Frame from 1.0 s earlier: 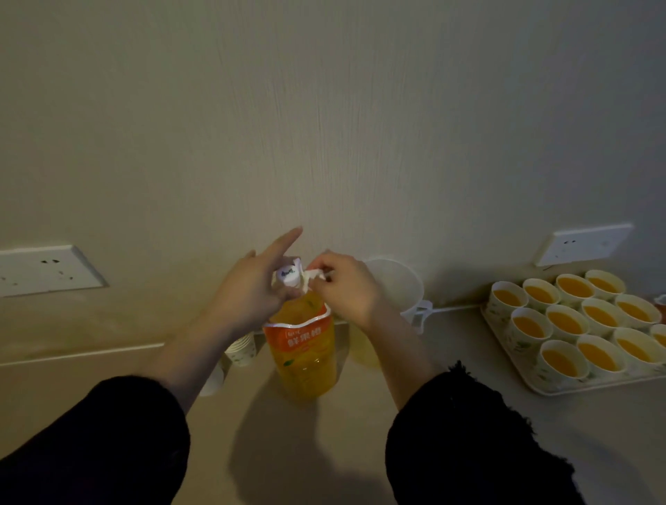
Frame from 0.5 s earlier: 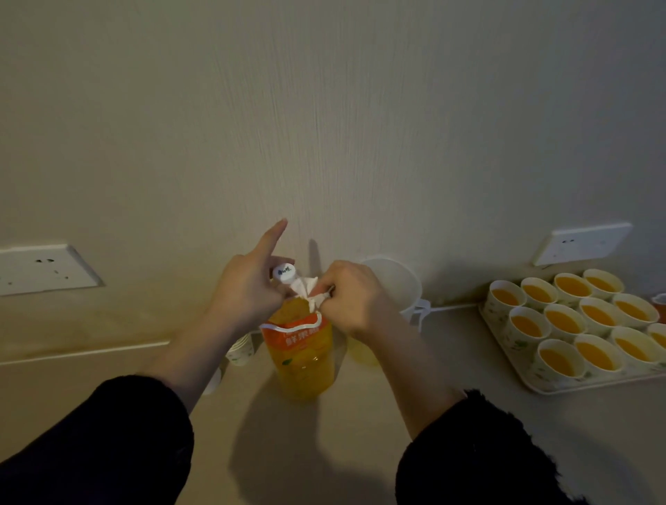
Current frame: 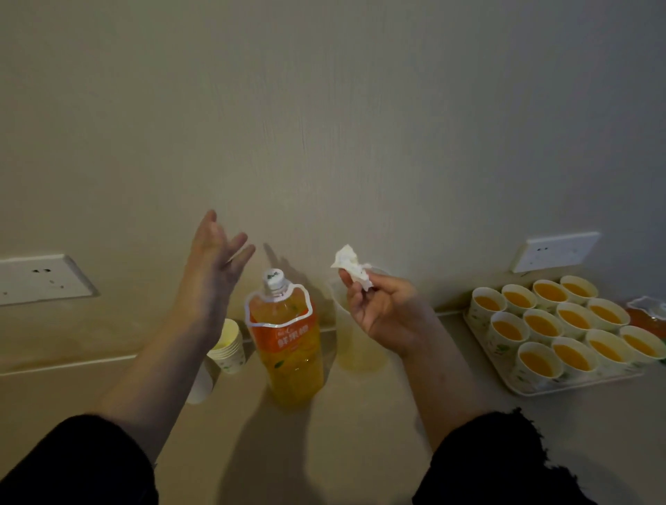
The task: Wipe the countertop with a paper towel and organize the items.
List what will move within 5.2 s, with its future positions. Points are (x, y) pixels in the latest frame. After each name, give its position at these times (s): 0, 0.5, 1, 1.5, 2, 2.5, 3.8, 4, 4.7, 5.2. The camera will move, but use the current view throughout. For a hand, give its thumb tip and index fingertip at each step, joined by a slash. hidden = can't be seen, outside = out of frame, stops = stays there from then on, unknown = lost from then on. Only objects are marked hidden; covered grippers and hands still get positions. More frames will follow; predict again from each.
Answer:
crumpled white paper towel: (352, 267) (289, 295) (308, 302) (321, 318) (338, 366) (352, 366) (341, 357) (324, 360) (222, 465) (239, 451)
large orange juice bottle: (287, 344) (287, 344) (287, 344) (287, 344) (290, 343) (294, 300) (292, 306) stops
left hand: (220, 218)/(214, 210) (176, 261)/(258, 242) (174, 260)/(254, 243) (248, 291)/(222, 276) (306, 335)/(272, 279) (299, 290)/(273, 238) (290, 308)/(264, 238) (264, 319)/(228, 257) (223, 450)/(235, 460) (240, 455)/(254, 449)
right hand: (360, 273)/(341, 269) (297, 302)/(295, 299) (317, 300)/(299, 291) (321, 324)/(318, 316) (340, 376)/(337, 360) (354, 376)/(350, 361) (340, 361)/(338, 352) (321, 364)/(322, 357) (228, 461)/(230, 454) (253, 442)/(250, 441)

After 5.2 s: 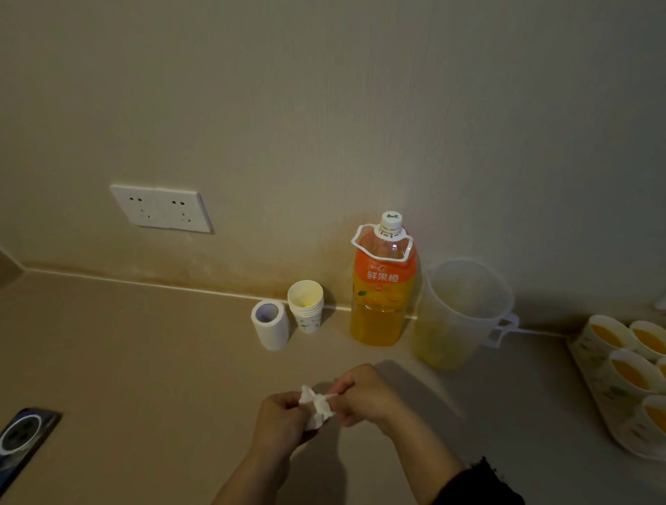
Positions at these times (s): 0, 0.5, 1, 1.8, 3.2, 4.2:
crumpled white paper towel: (316, 406) (313, 384) (260, 309) hidden hidden hidden
small white paper roll: (271, 324) (271, 324) (271, 324) (278, 316) (279, 308) (288, 295)
stack of paper cups: (306, 305) (306, 305) (306, 305) (306, 305) (310, 296) (324, 302)
left hand: (316, 409)/(331, 409) (311, 381)/(312, 384) (265, 312)/(261, 303) (264, 345)/(267, 323) (278, 316)/(280, 302) (288, 324)/(290, 300)
right hand: (328, 402)/(328, 400) (328, 388)/(324, 375) (337, 368)/(333, 366) (350, 375)/(345, 374) (290, 307)/(328, 286) (309, 326)/(345, 318)

